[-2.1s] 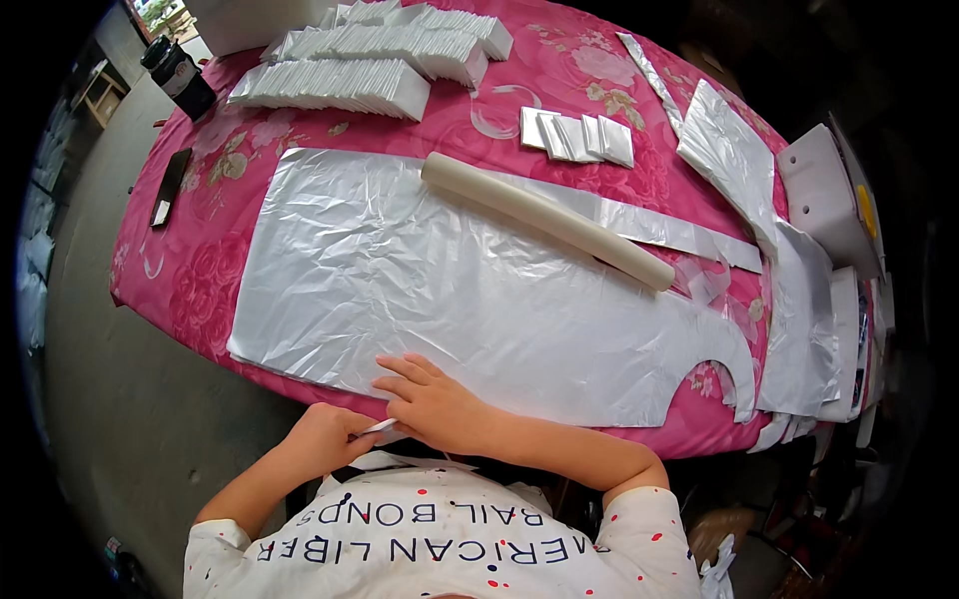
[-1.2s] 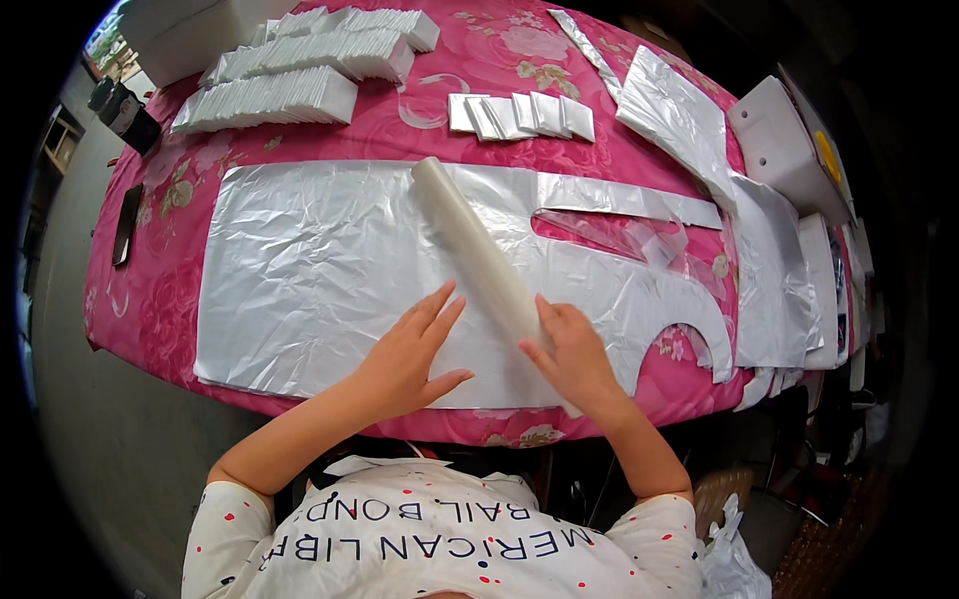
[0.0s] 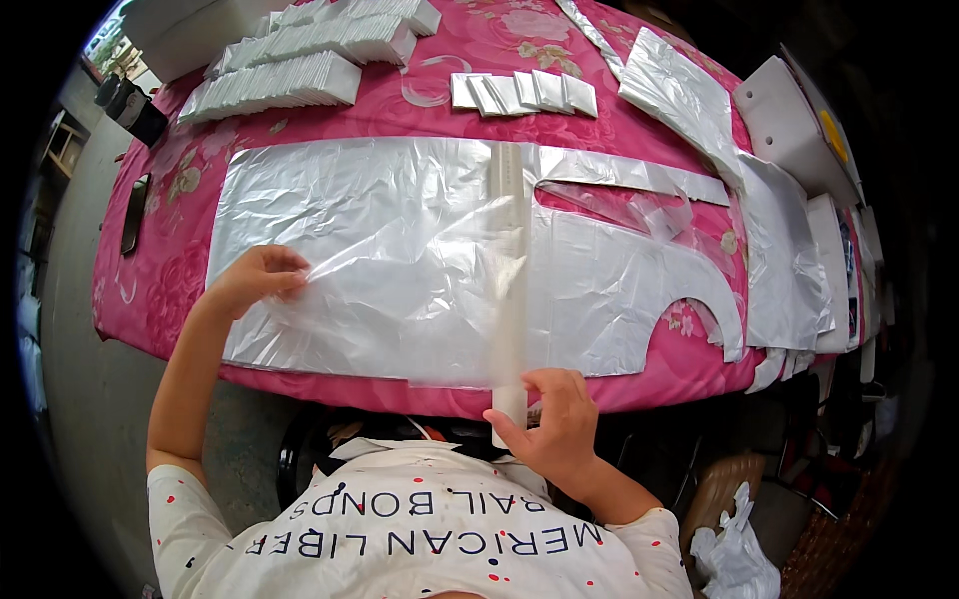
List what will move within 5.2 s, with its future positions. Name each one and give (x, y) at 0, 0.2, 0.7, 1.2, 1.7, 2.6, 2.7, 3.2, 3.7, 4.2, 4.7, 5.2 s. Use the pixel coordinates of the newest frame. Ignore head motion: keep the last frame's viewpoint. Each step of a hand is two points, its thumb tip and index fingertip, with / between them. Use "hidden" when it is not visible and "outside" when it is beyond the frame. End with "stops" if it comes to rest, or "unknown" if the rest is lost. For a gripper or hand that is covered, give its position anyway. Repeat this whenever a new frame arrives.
beige plastic pipe: (508, 285) (511, 288) (516, 297) (514, 295) (514, 295) (516, 295) (515, 295) (357, 284) (257, 280) (260, 277) (388, 227) (401, 306)
thin white plastic apron: (427, 262) (420, 256) (429, 248) (430, 243) (434, 240) (408, 244) (408, 243) (353, 262) (270, 245) (268, 240) (388, 200) (415, 279)
left hand: (301, 281)/(305, 273) (245, 256)/(254, 230) (495, 313)/(496, 262) (494, 311)/(492, 260) (489, 317)/(493, 268) (467, 158)/(498, 173) (466, 156)/(494, 174) (217, 242)/(230, 215) (260, 396)/(227, 362) (233, 418)/(293, 371) (379, 386)/(391, 359) (361, 378)/(382, 380)
right hand: (490, 414)/(520, 381) (496, 428)/(531, 410) (509, 404)/(534, 407) (569, 158)/(550, 152) (471, 103)/(453, 91) (522, 325)/(519, 279) (520, 329)/(515, 279) (304, 474)/(263, 436) (218, 307)/(205, 276) (213, 250)/(233, 225) (332, 236)/(355, 209) (425, 207)/(429, 205)

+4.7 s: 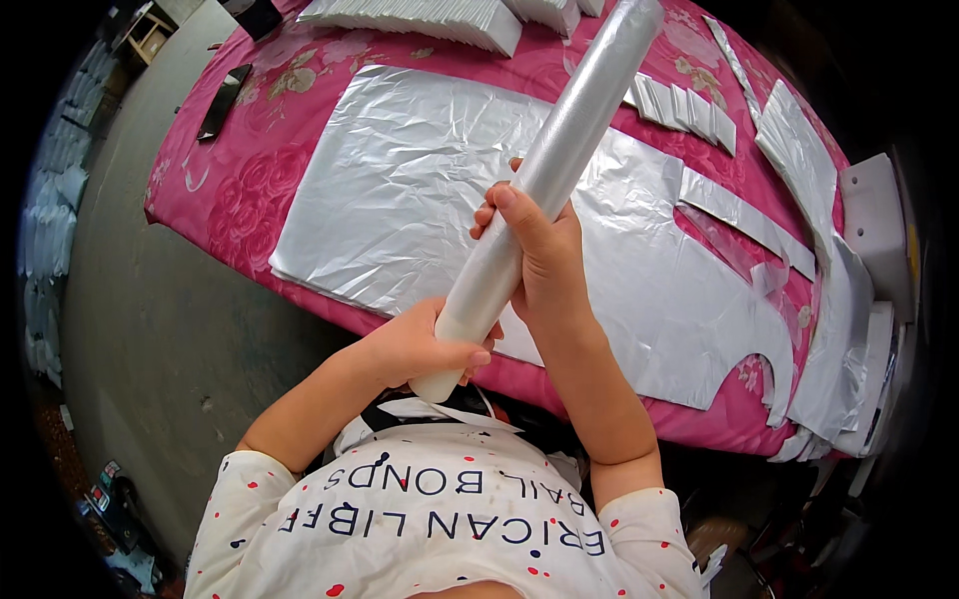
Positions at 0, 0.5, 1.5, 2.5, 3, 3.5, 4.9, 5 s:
beige plastic pipe: (535, 195) (511, 277) (466, 325) (563, 270) (561, 278) (620, 159) stops
thin white plastic apron: (548, 168) (534, 254) (555, 264) (583, 246) (566, 250) (553, 270) (576, 234) (577, 234)
left hand: (490, 358)/(497, 330) (462, 342)/(469, 347) (371, 400)/(407, 405) (504, 406)/(552, 339) (525, 418)/(559, 362) (504, 396)/(546, 369) (555, 304)/(573, 240) (553, 315)/(570, 249)
right hand: (503, 188)/(512, 165) (574, 187)/(568, 185) (660, 191)/(661, 198) (633, 163)/(631, 164) (588, 308)/(582, 265) (636, 195)/(631, 157) (581, 263)/(581, 283) (581, 265)/(580, 279)

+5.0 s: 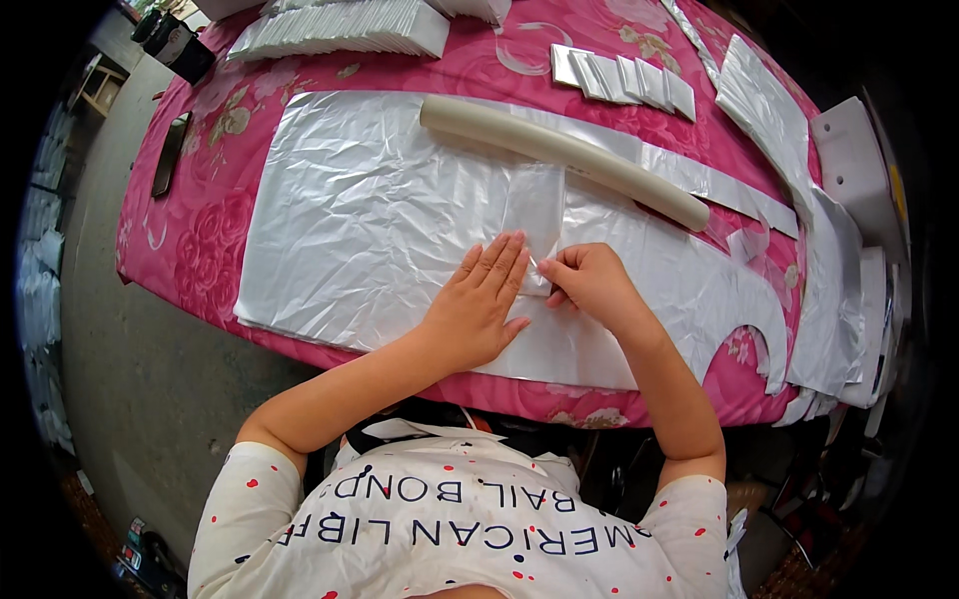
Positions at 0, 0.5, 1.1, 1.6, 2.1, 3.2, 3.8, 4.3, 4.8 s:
beige plastic pipe: (571, 153) (571, 153) (571, 153) (571, 153) (571, 153) (571, 153) (571, 153) (576, 165) (590, 285)
thin white plastic apron: (533, 232) (533, 240) (533, 307) (523, 247) (540, 244) (375, 401) (676, 91) (682, 99) (682, 99)
left hand: (520, 320)/(526, 250) (499, 284)/(523, 239) (489, 314)/(517, 269) (503, 271)/(477, 210) (552, 296)/(537, 208) (392, 399)/(407, 399) (422, 383)/(429, 358) (459, 365)/(471, 336) (588, 338)/(601, 266)
right hand: (541, 265)/(544, 278) (558, 267)/(544, 230) (552, 299)/(542, 283) (538, 254)/(553, 277) (541, 256)/(551, 274) (366, 410)/(347, 353) (680, 100)/(681, 105) (618, 208)/(626, 163) (658, 323)/(672, 286)

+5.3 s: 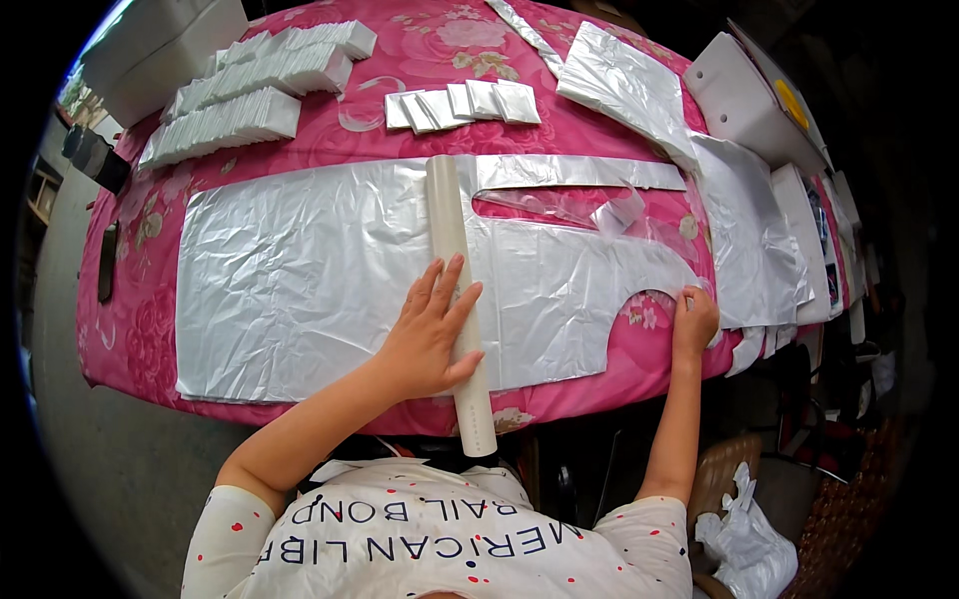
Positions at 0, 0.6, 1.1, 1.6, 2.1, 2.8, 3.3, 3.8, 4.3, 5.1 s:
beige plastic pipe: (457, 302) (452, 297) (462, 303) (458, 310) (457, 310) (457, 310) (457, 310) (457, 310) (457, 310) (221, 334)
thin white plastic apron: (402, 282) (388, 291) (377, 278) (377, 270) (377, 269) (364, 253) (340, 274) (369, 272) (349, 274) (227, 307)
left hand: (472, 355)/(475, 288) (348, 331)/(353, 333) (349, 330)/(367, 293) (443, 330)/(439, 278) (443, 331)/(440, 278) (453, 334)/(446, 280) (419, 313)/(389, 247) unknown
right hand: (681, 296)/(686, 293) (437, 430)/(446, 404) (464, 438)/(495, 425) (464, 360)/(489, 370) (507, 173)/(500, 162) (276, 267)/(268, 222) (438, 212)/(411, 163) (548, 161)/(571, 125) (529, 291)/(544, 227) (239, 349)/(218, 316)

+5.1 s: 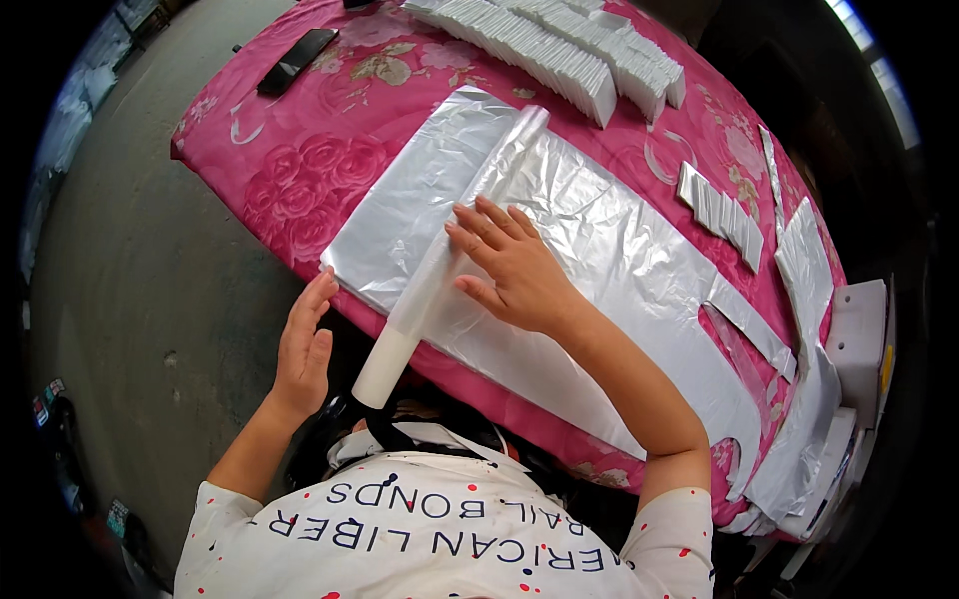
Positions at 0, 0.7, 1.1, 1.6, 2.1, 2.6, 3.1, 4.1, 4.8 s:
beige plastic pipe: (447, 252) (428, 223) (556, 257) (575, 329) (524, 364) (517, 370) (433, 401) (623, 324) (661, 366)
thin white plastic apron: (457, 225) (450, 182) (573, 220) (600, 309) (557, 345) (553, 355) (648, 338) (643, 304) (607, 355)
left hand: (326, 328)/(328, 276) (361, 365)/(411, 328) (500, 403)/(502, 374) (531, 400)/(516, 381) (456, 425)/(459, 422) (452, 432)/(456, 424) (356, 432)/(374, 423) (537, 455)/(581, 407) (523, 452)/(583, 416)
right hand: (452, 279)/(446, 227) (427, 171)/(427, 158) (555, 237)/(548, 201) (611, 282)/(615, 263) (660, 292)/(645, 294) (638, 310)/(634, 312) (741, 314)/(737, 319) (689, 283)/(695, 268) (673, 408)/(689, 379)

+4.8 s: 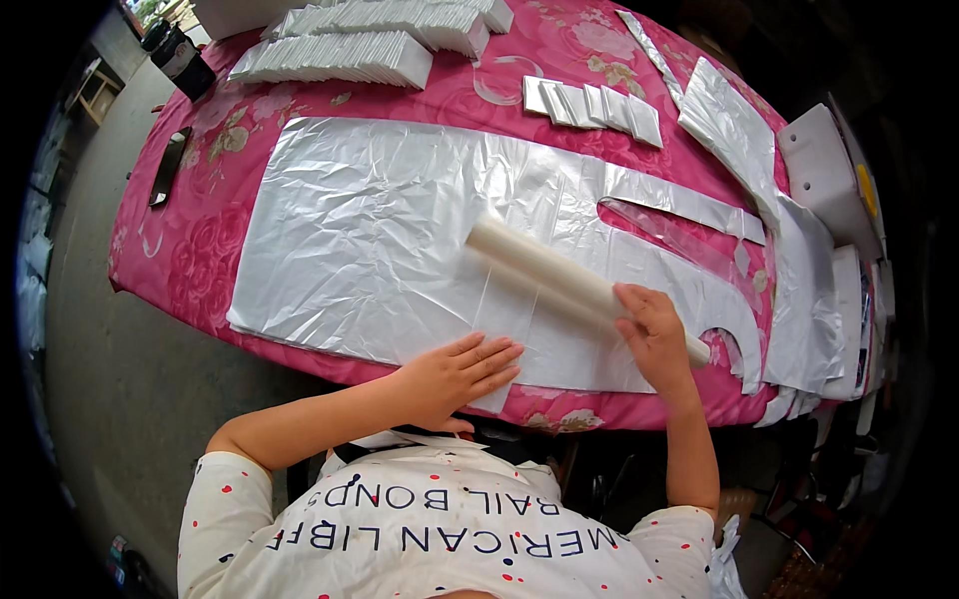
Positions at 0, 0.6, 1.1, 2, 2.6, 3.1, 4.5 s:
beige plastic pipe: (587, 288) (544, 184) stops
thin white plastic apron: (514, 299) (504, 291) (499, 321) (518, 258) (515, 258) (509, 321) (517, 282)
left hand: (475, 426)/(519, 370) (463, 417)/(501, 395) (466, 384)/(497, 347) (509, 345)/(506, 277) (486, 301)/(507, 263) (467, 347)/(505, 314) (536, 331)/(517, 244)
right hand: (621, 326)/(622, 288) (570, 212)/(554, 177) (521, 361)/(500, 332) (524, 282)/(529, 295) (536, 292)/(519, 257) (533, 331)/(515, 317) (532, 298)/(545, 296)

